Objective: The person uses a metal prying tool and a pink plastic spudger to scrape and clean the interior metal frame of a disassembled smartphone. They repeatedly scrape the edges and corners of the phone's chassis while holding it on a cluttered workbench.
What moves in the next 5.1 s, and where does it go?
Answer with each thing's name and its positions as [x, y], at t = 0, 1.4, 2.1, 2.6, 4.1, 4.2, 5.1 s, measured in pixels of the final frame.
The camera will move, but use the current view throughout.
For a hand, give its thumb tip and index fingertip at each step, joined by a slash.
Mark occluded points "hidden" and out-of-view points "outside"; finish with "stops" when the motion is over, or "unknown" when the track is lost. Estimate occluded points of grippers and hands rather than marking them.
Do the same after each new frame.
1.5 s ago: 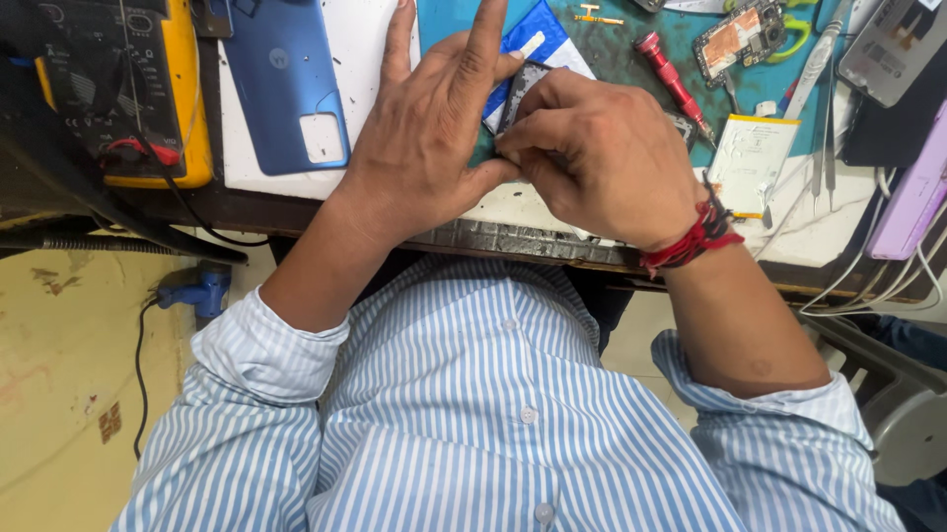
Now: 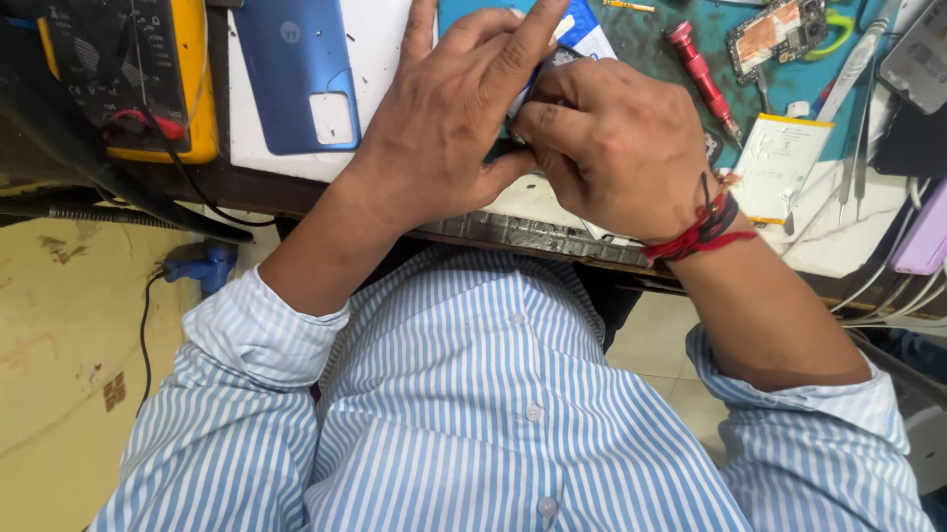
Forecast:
smartphone metal frame: [542, 86] [596, 119] [596, 119] [579, 115] stops
pink-handled scraper blade: hidden [672, 187] [640, 158] [617, 160] [617, 177] [617, 177] [621, 16]
left hand: [537, 157]/outside [534, 86]/[529, 62] [527, 133]/[488, 142] [566, 256]/[556, 86] unknown
right hand: [532, 135]/[525, 127] [626, 171]/[667, 119] [642, 172]/[651, 149] [621, 168]/[632, 146] [617, 195]/[628, 179] [618, 193]/[632, 172] [606, 13]/outside

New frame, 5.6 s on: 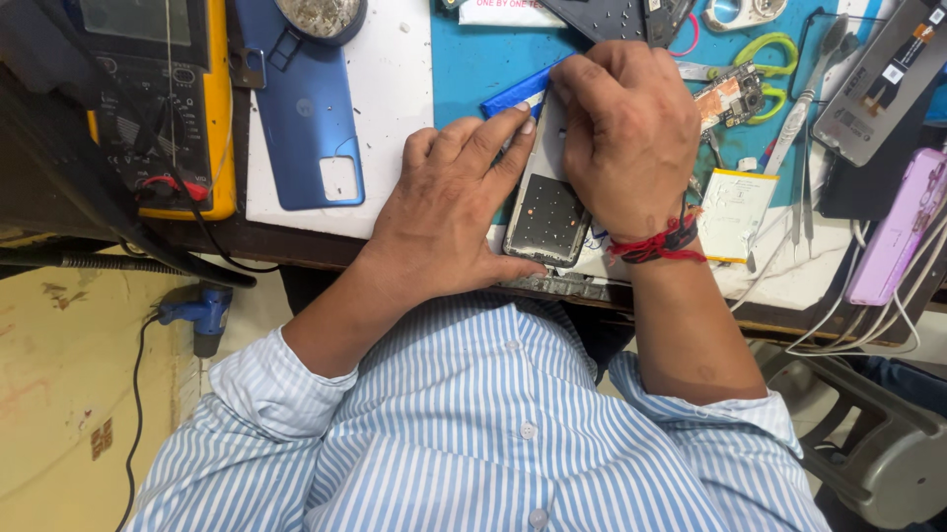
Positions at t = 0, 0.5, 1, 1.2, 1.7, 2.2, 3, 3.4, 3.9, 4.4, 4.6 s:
smartphone metal frame: [556, 170] [559, 164] [564, 156] [564, 156] [567, 165] [566, 170] [562, 165] [572, 159] [580, 149] [580, 154] [565, 168]
pink-handled scraper blade: [594, 137] [597, 187] [600, 235] [635, 175] hidden hidden hidden hidden hidden [628, 211] [638, 210]
left hand: [539, 284]/[523, 130] [530, 279]/[519, 134] [530, 270]/[518, 124] [531, 270]/[518, 127] [531, 278]/[525, 134] [534, 283]/[529, 136] [530, 279]/[527, 138] [528, 271]/[526, 136] [525, 257]/[526, 132] [575, 258]/[546, 131] [523, 248]/[532, 132]
right hand: [581, 96]/[564, 79] [556, 159]/[539, 145] [564, 206]/[556, 178] [617, 180]/[622, 136] [616, 126]/[615, 99] [606, 90]/[594, 74] [572, 131]/[566, 120] [552, 200]/[538, 177] [546, 239]/[529, 220] [624, 229]/[665, 208] [636, 228]/[654, 220]

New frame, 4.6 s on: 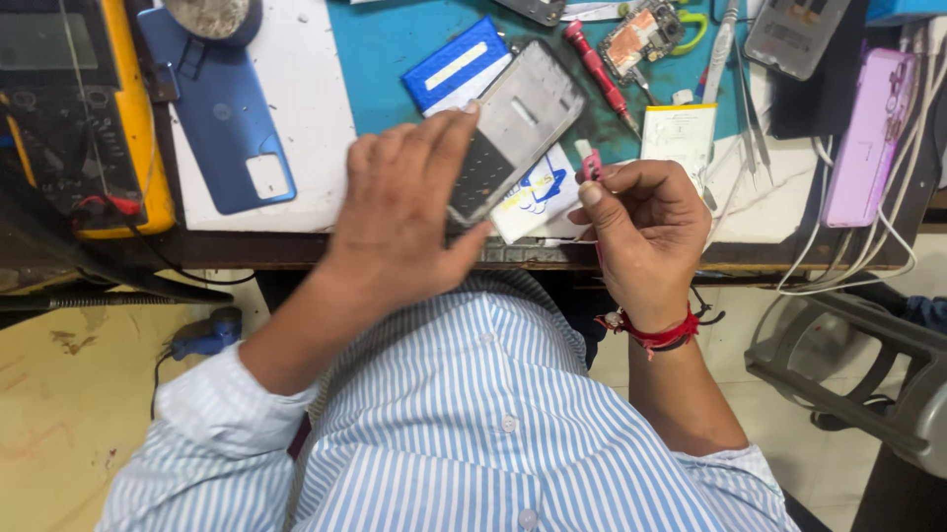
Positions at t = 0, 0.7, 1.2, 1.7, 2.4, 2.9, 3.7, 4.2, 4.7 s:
smartphone metal frame: [506, 136] [480, 137] [492, 131] [472, 145] [477, 150] [478, 146] [480, 141] [487, 138] [486, 134]
pink-handled scraper blade: [590, 167] [650, 219] [573, 200] [609, 209] [606, 133] [601, 135] [598, 140] [605, 141] [593, 174]
left hand: [482, 224]/[462, 104] [439, 196]/[429, 137] [443, 197]/[409, 134] [454, 144]/[457, 84] [468, 144]/[473, 86] [468, 143]/[473, 84] [473, 144]/[468, 87] [477, 146]/[463, 83] [478, 143]/[464, 80]
right hand: [591, 186]/[608, 175] [599, 182]/[616, 149] [494, 208]/[567, 140] [593, 188]/[601, 134] [565, 112]/[568, 91] [560, 113]/[566, 90] [556, 119]/[557, 99] [558, 125]/[557, 108] [546, 161]/[543, 149]

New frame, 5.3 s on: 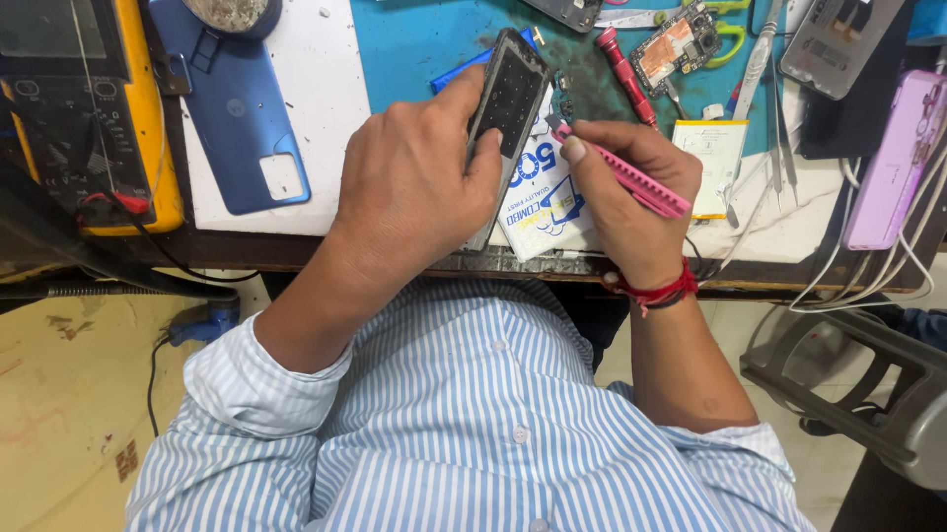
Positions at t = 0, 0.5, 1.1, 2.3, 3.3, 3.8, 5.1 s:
smartphone metal frame: [503, 130] [510, 125] [512, 124] [514, 118] [517, 116] stops
pink-handled scraper blade: [620, 170] [617, 167] [619, 182] [617, 172] [621, 169] [624, 174] [592, 221]
right hand: [577, 148]/[577, 130] [566, 144]/[567, 129] [569, 162]/[567, 148] [570, 154]/[572, 135] [572, 145]/[576, 127] [573, 154]/[577, 136] [545, 215]/[543, 198]

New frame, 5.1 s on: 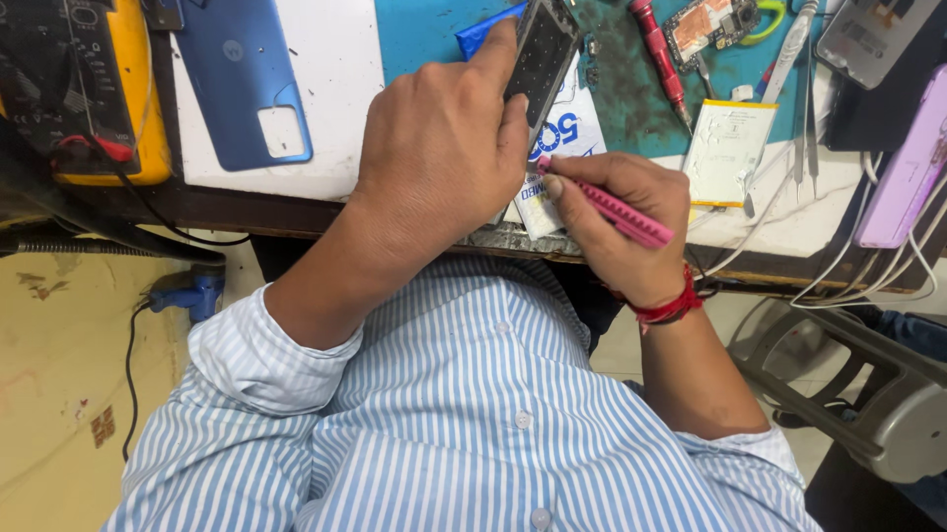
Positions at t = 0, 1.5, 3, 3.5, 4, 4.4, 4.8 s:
smartphone metal frame: [539, 81] [502, 66] [475, 84] [477, 79] [477, 88] stops
pink-handled scraper blade: [604, 202] [644, 233] [579, 228] [544, 253] [565, 224] [554, 233] [572, 222]
left hand: [516, 108]/[502, 19] [497, 59]/[486, 25] [427, 192]/[476, 10] [426, 219]/[465, 7] [416, 237]/outside [418, 247]/outside [414, 239]/outside
right hand: [555, 194]/[554, 176] [603, 206]/[622, 183] [546, 182]/[548, 170] [519, 219]/[522, 205] [521, 198]/[518, 191] [506, 210]/[503, 197] [537, 194]/[540, 180]

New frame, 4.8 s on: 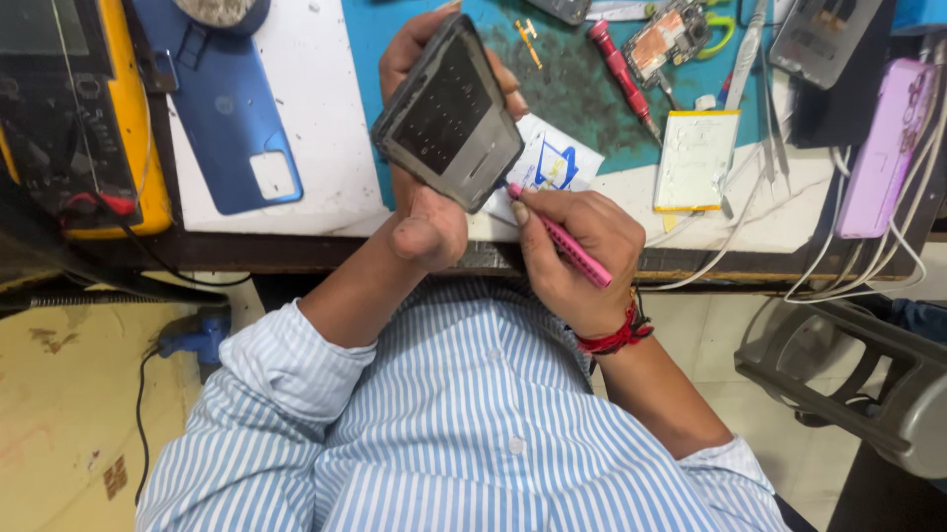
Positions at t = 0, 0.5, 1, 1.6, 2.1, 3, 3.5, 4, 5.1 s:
smartphone metal frame: [450, 118] [446, 113] [443, 99] [447, 102] [450, 105] [446, 115] [451, 116] [453, 124] [474, 213]
pink-handled scraper blade: [559, 236] [579, 230] [578, 213] [570, 221] [566, 229] [592, 211] [591, 214] [557, 257] [547, 241]
left hand: [402, 264]/[447, 30] [388, 241]/[437, 34] [381, 197]/[430, 13] [398, 205]/[434, 16] [413, 226]/[440, 20] [411, 238]/[431, 27] [421, 244]/[435, 34] [420, 269]/[436, 37] [464, 267]/[475, 115]
right hand: [523, 212]/[524, 198] [534, 210]/[536, 194] [541, 198]/[540, 176] [536, 199]/[538, 184] [535, 200]/[537, 182] [553, 185]/[559, 180] [551, 183]/[550, 183] [520, 225]/[519, 224] [507, 222]/[498, 223]

